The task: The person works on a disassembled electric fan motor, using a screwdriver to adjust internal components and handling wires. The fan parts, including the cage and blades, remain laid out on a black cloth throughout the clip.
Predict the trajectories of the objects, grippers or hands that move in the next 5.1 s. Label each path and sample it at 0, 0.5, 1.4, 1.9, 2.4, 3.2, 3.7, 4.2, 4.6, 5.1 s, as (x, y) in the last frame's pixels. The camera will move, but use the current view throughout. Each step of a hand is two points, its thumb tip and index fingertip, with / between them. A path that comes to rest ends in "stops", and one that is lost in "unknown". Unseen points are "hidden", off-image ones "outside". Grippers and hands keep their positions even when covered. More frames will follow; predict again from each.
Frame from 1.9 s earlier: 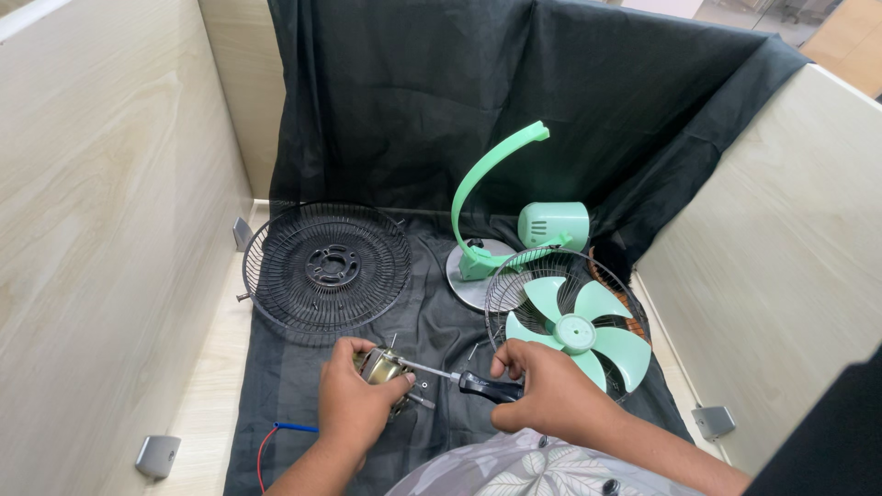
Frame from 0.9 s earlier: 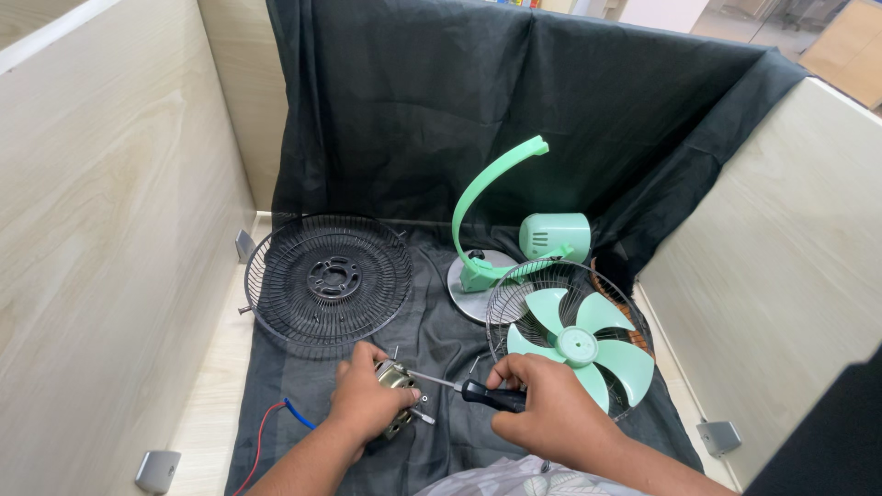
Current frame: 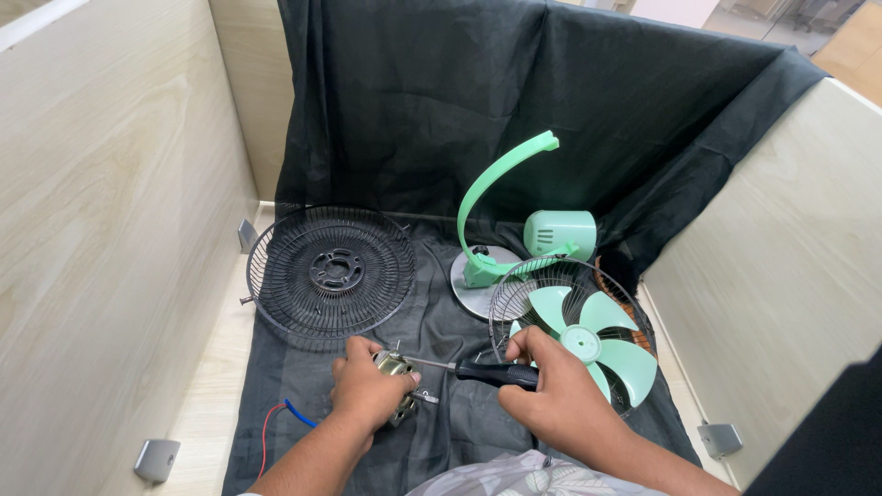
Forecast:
black-handled screwdriver: (469, 369) (470, 357) (464, 360) (471, 358) (466, 355) (461, 349) (460, 351) (453, 355) stops
right hand: (510, 391)/(514, 360) (504, 344)/(500, 339) (499, 341)/(523, 387) (511, 355)/(512, 320) (497, 345)/(494, 346) (504, 358)/(509, 321) (492, 344)/(487, 329) (492, 363)/(493, 345) (500, 379)/(495, 336) (491, 358)/(511, 365)

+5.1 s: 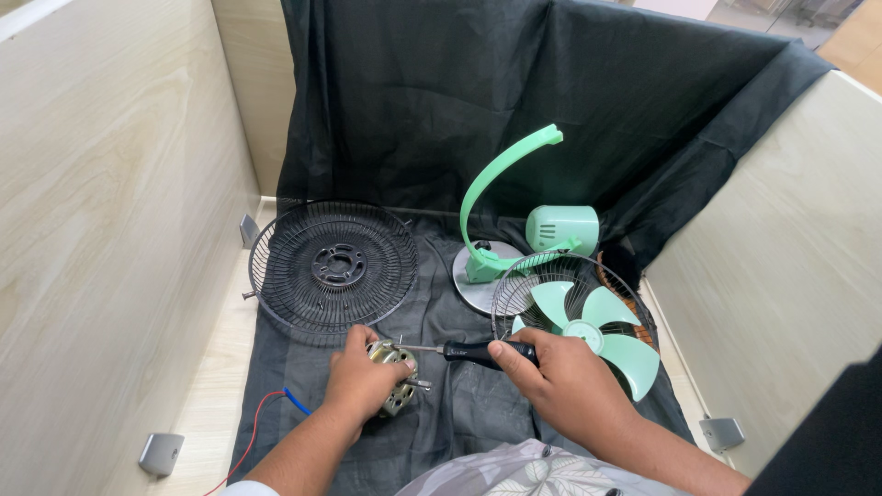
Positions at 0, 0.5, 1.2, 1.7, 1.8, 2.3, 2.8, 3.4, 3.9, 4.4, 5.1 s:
right hand: (492, 351)/(512, 358) (490, 346)/(489, 334) (478, 362)/(497, 347) (496, 375)/(503, 346) (490, 372)/(502, 349) (508, 362)/(513, 323) (494, 352)/(512, 329) (500, 367)/(504, 328) (484, 367)/(503, 339) (495, 369)/(504, 332) (481, 361)/(493, 330)

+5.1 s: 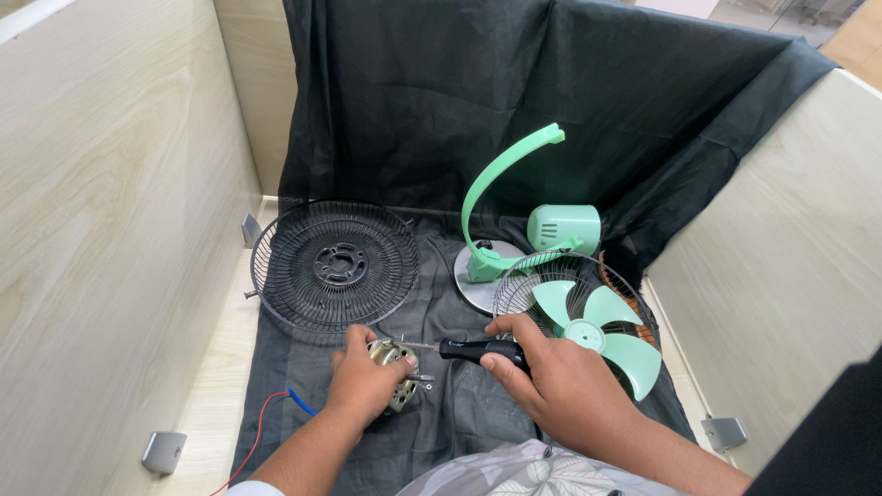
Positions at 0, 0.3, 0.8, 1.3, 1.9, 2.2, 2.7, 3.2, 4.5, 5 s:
right hand: (484, 361)/(495, 330) (509, 370)/(508, 329) (492, 352)/(506, 334) (493, 352)/(497, 332) (501, 366)/(496, 329) (485, 362)/(512, 351) (495, 372)/(495, 319) (485, 358)/(483, 334) (503, 354)/(500, 322) (487, 349)/(502, 320)

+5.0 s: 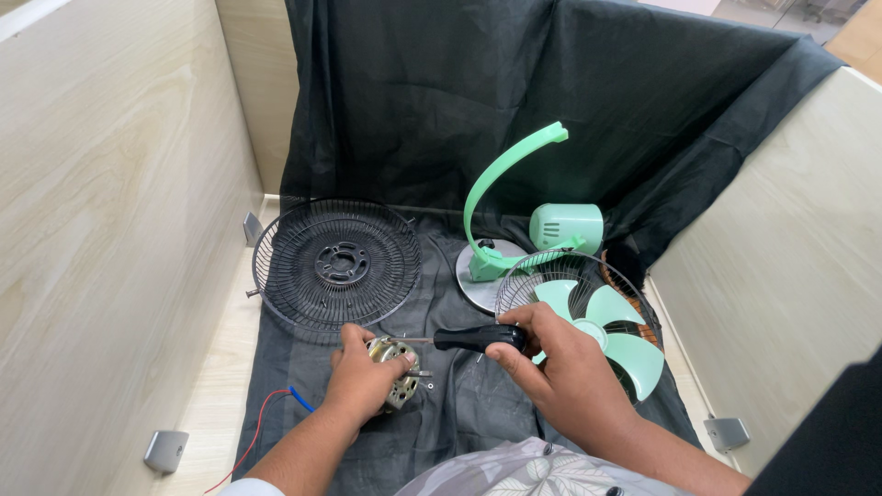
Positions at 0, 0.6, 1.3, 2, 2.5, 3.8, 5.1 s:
right hand: (489, 349)/(504, 319) (506, 356)/(497, 318) (489, 354)/(494, 327) (491, 352)/(500, 318) (501, 361)/(488, 319) (489, 357)/(513, 349) (490, 359)/(484, 343)

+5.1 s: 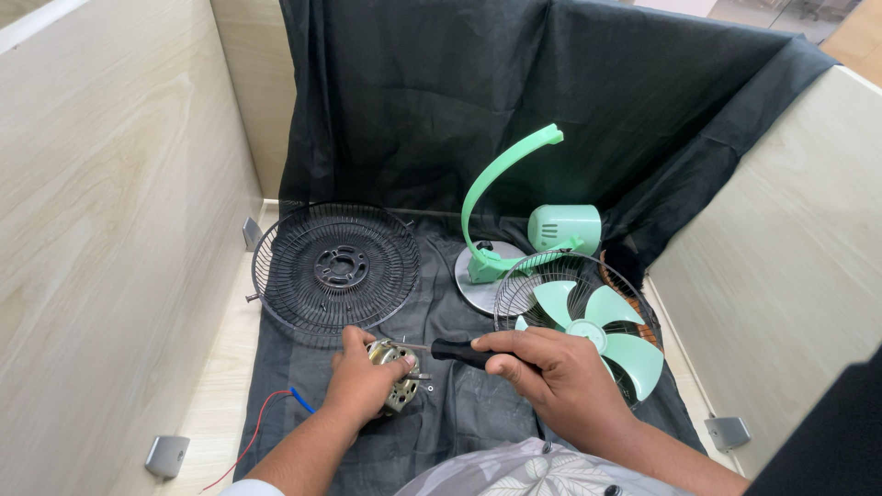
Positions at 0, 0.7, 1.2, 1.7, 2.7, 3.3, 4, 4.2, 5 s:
black-handled screwdriver: (446, 350) (446, 348) (448, 353) (451, 346) (462, 366) (458, 355) (455, 344) (452, 347) (450, 340)
right hand: (487, 360)/(481, 345) (497, 359)/(486, 326) (495, 346)/(509, 395) (503, 367)/(493, 331) (509, 381)/(489, 358) (496, 350)/(499, 348) (499, 355)/(500, 327) (505, 368)/(500, 325) (495, 358)/(496, 318)

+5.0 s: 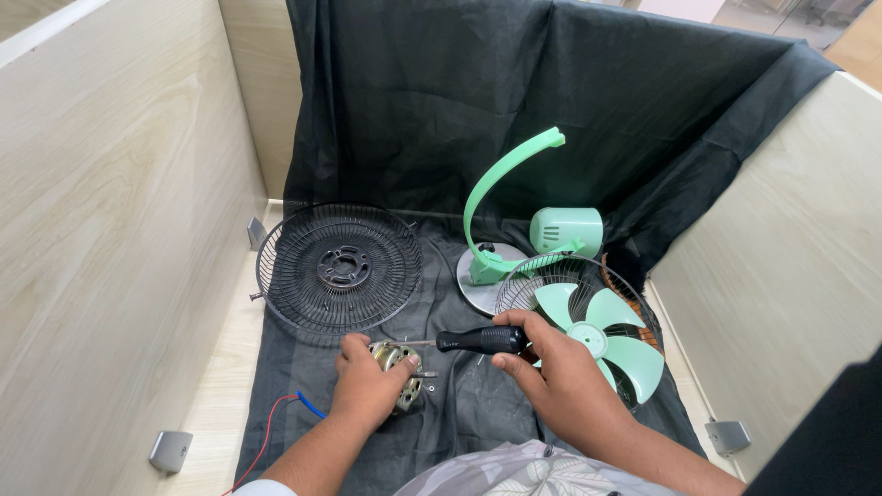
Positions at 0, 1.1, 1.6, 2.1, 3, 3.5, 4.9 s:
right hand: (496, 359)/(497, 319) (499, 355)/(498, 334) (497, 367)/(483, 334) (492, 346)/(495, 323) (498, 361)/(484, 326) (488, 361)/(497, 331) (498, 357)/(483, 324)

